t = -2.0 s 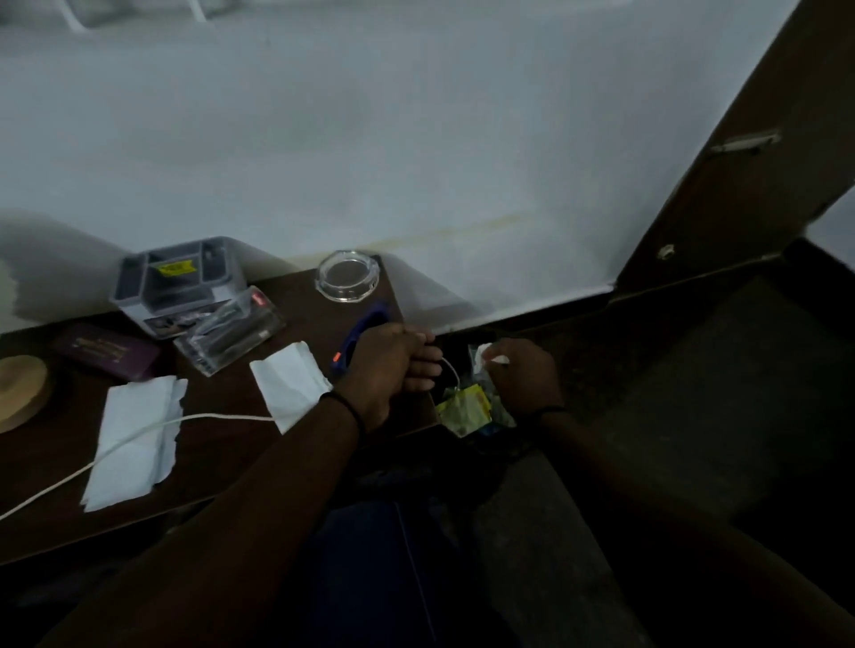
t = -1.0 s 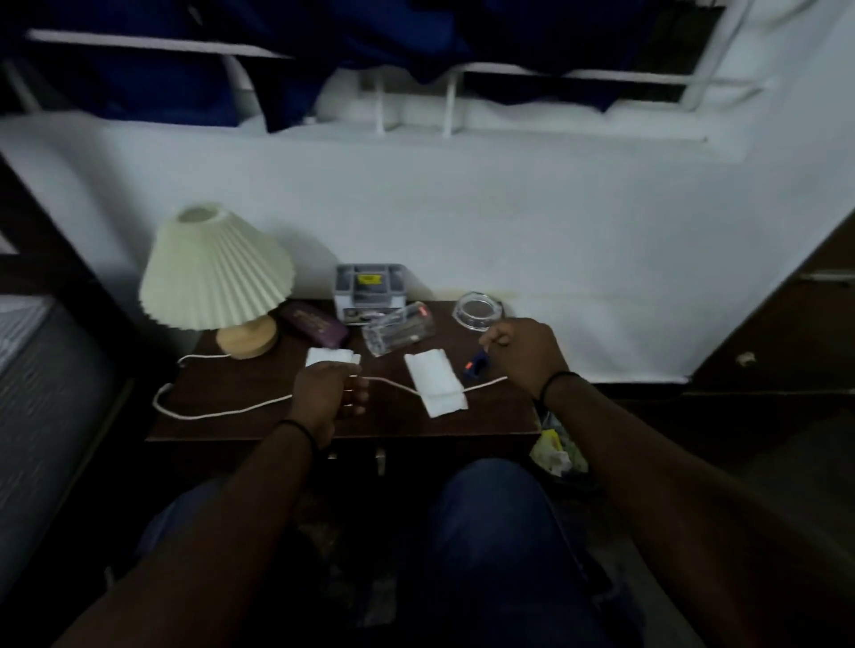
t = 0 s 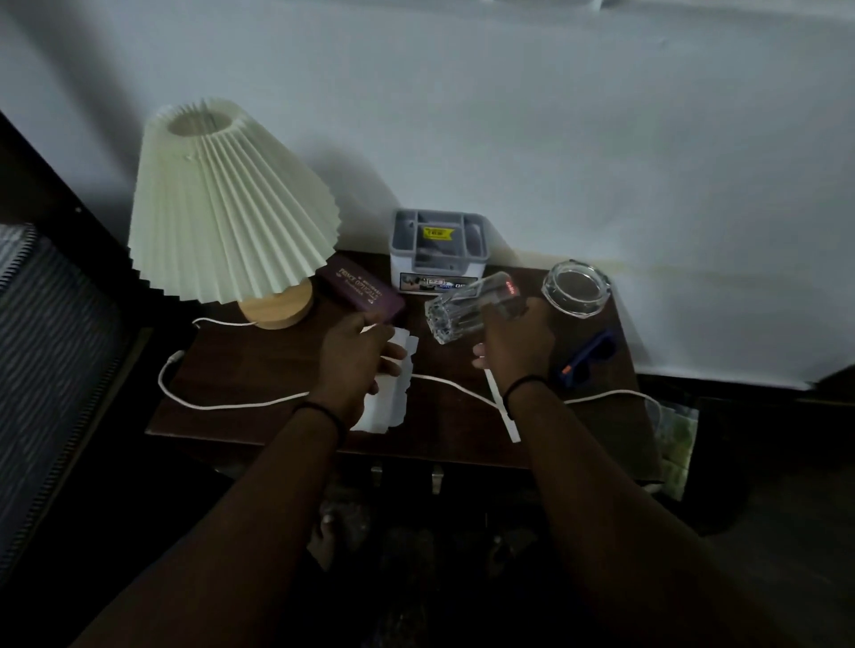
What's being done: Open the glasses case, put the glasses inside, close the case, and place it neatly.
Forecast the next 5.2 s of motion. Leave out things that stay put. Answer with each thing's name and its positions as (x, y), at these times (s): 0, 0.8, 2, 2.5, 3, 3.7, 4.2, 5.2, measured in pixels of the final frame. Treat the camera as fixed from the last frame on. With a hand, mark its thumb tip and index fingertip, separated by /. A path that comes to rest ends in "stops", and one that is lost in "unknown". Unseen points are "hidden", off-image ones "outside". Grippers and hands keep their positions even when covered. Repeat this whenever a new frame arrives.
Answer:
purple glasses case: (361, 287) (361, 287) (361, 287) (361, 287) (358, 288) (416, 354) (401, 357) (447, 359)
blue glasses: (588, 358) (588, 358) (562, 332) (561, 351) (561, 351) (561, 351) (561, 351) (566, 335)
left hand: (387, 329)/(390, 320) (374, 324)/(375, 328) (369, 323)/(370, 328) (334, 309)/(351, 326) (325, 310)/(335, 320) (426, 375)/(426, 374) (424, 365)/(416, 382) (405, 330)/(420, 331)
right hand: (488, 301)/(513, 302) (509, 291)/(519, 309) (554, 350)/(582, 345) (416, 304)/(421, 308) (361, 305)/(379, 288) (435, 393)/(441, 381) (435, 398)/(451, 403) (547, 342)/(564, 360)

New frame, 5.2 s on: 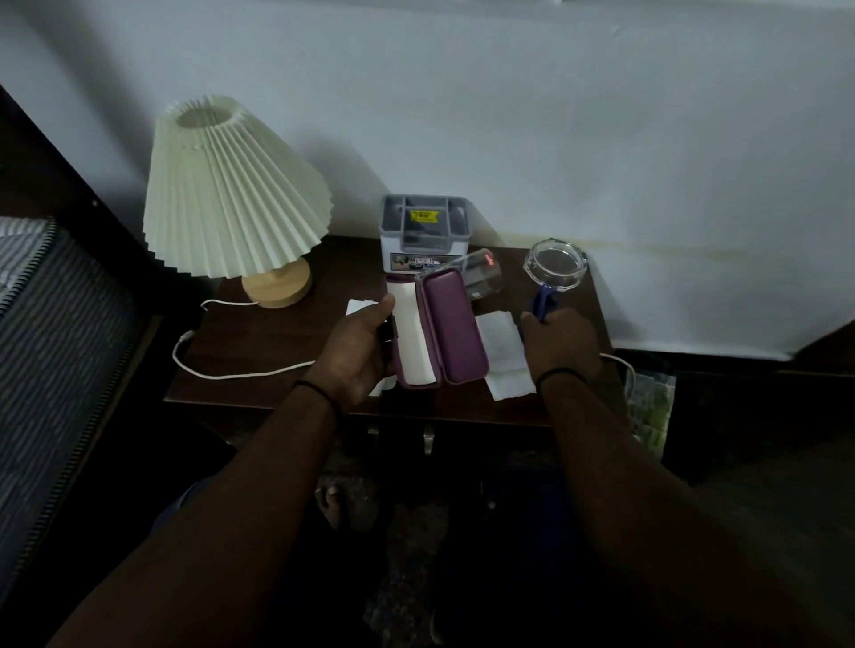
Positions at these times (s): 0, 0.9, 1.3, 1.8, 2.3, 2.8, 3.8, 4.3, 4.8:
purple glasses case: (434, 329) (409, 290) (419, 288) (417, 293) (420, 296) (423, 297) (414, 302) (406, 304) (390, 305)
blue glasses: (544, 305) (396, 293) (393, 291) (402, 304) (405, 307) (409, 311) (402, 309) hidden hidden
left hand: (393, 300)/(408, 303) (371, 283)/(400, 286) (379, 283)/(406, 284) (379, 287)/(402, 287) (382, 289)/(399, 287) (382, 294)/(399, 289) (373, 283)/(403, 287) (385, 275)/(418, 282) (383, 284)/(398, 284)
right hand: (525, 310)/(542, 327) (404, 315)/(409, 322) (396, 314)/(397, 317) (414, 307)/(413, 303) (409, 312)/(415, 306) (419, 306)/(422, 311) (450, 277)/(444, 266) (399, 307)/(407, 280) (395, 314)/(402, 320)

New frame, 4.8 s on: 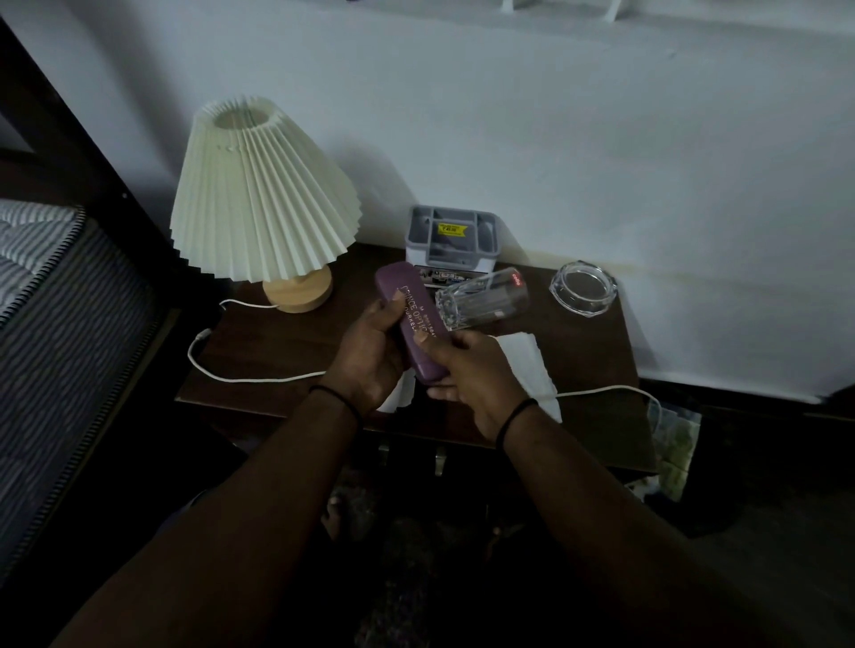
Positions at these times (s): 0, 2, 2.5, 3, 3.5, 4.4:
purple glasses case: (413, 321) (342, 285) (338, 278) (346, 268) (347, 268) (358, 268)
right hand: (418, 331)/(424, 337) (364, 299)/(376, 298) (372, 308)/(370, 308) (373, 301)/(368, 304) (372, 297)/(366, 296) (402, 324)/(394, 304)

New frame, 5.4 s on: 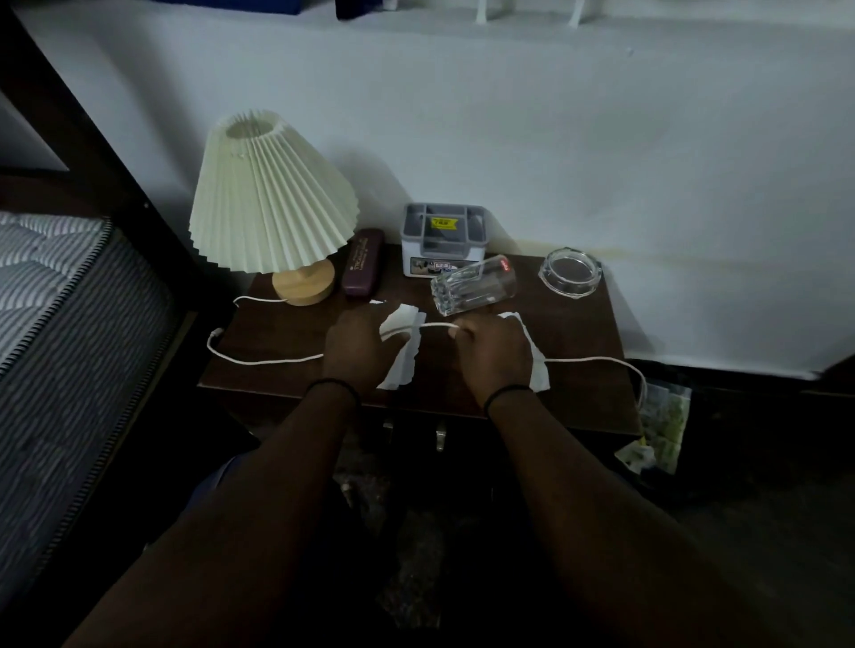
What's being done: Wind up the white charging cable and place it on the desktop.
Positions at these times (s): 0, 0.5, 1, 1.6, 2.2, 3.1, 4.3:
white charging cable: (430, 325) (433, 309) (453, 297) (522, 141) hidden (419, 381) (415, 581)
left hand: (404, 336)/(394, 307) (379, 331)/(369, 342) (408, 296)/(409, 287) (443, 267)/(460, 321) unknown
right hand: (457, 325)/(458, 334) (495, 314)/(489, 311) (486, 302)/(499, 251) (643, 98)/(619, 82) (615, 78)/(553, 130) (457, 359)/(441, 375) (467, 411)/(467, 401)

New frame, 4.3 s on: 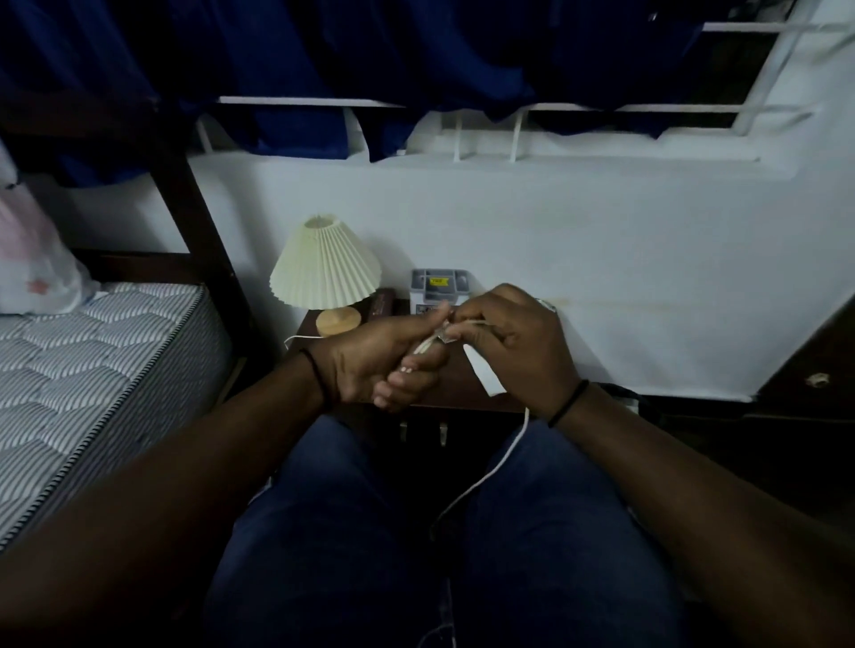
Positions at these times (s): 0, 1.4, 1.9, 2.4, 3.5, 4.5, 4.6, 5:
white charging cable: (438, 337) (405, 310) (434, 323) (429, 324) (433, 330) (414, 305) (417, 321) (443, 363)
left hand: (450, 305)/(412, 364) (388, 251)/(409, 244) (421, 318)/(439, 309) (417, 280)/(408, 305) (426, 288)/(416, 352) (416, 307)/(410, 323) (416, 311)/(407, 335) (449, 326)/(423, 350)
right hand: (454, 321)/(454, 319) (431, 357)/(418, 357) (441, 337)/(438, 342) (484, 306)/(472, 296) (443, 324)/(450, 322) (411, 372)/(403, 366) (435, 350)/(424, 349) (471, 317)/(467, 317)

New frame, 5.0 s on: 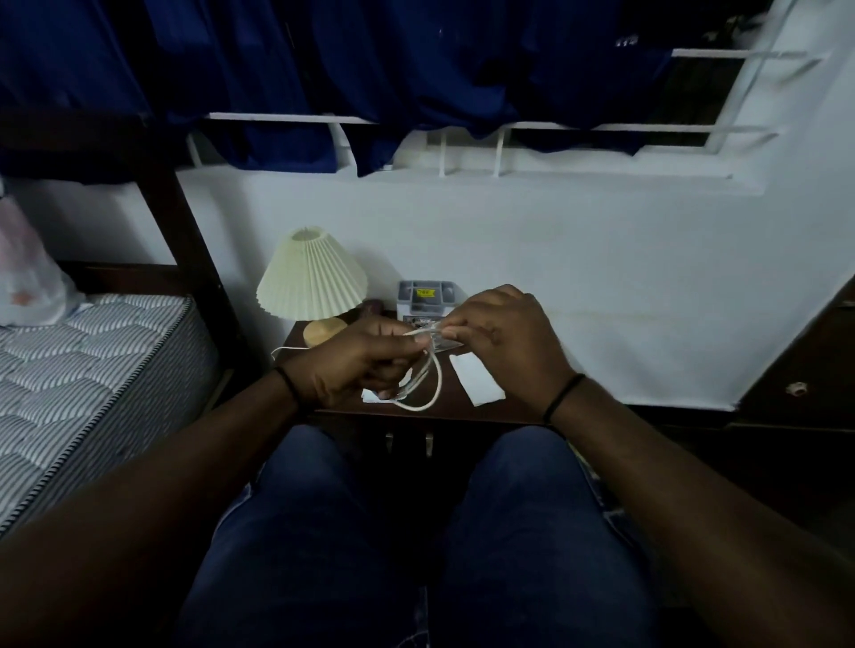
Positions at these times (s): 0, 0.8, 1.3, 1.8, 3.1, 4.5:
white charging cable: (421, 371) (425, 353) (423, 350) (428, 351) (431, 356) (420, 362)
left hand: (427, 336)/(400, 359) (419, 299)/(413, 336) (414, 325)/(412, 334) (403, 314)/(414, 338) (421, 346)/(424, 341) (418, 343)/(414, 349)
right hand: (449, 327)/(445, 327) (417, 356)/(414, 341) (433, 341)/(429, 336) (444, 342)/(439, 340) (447, 346)/(439, 338) (437, 353)/(429, 337)

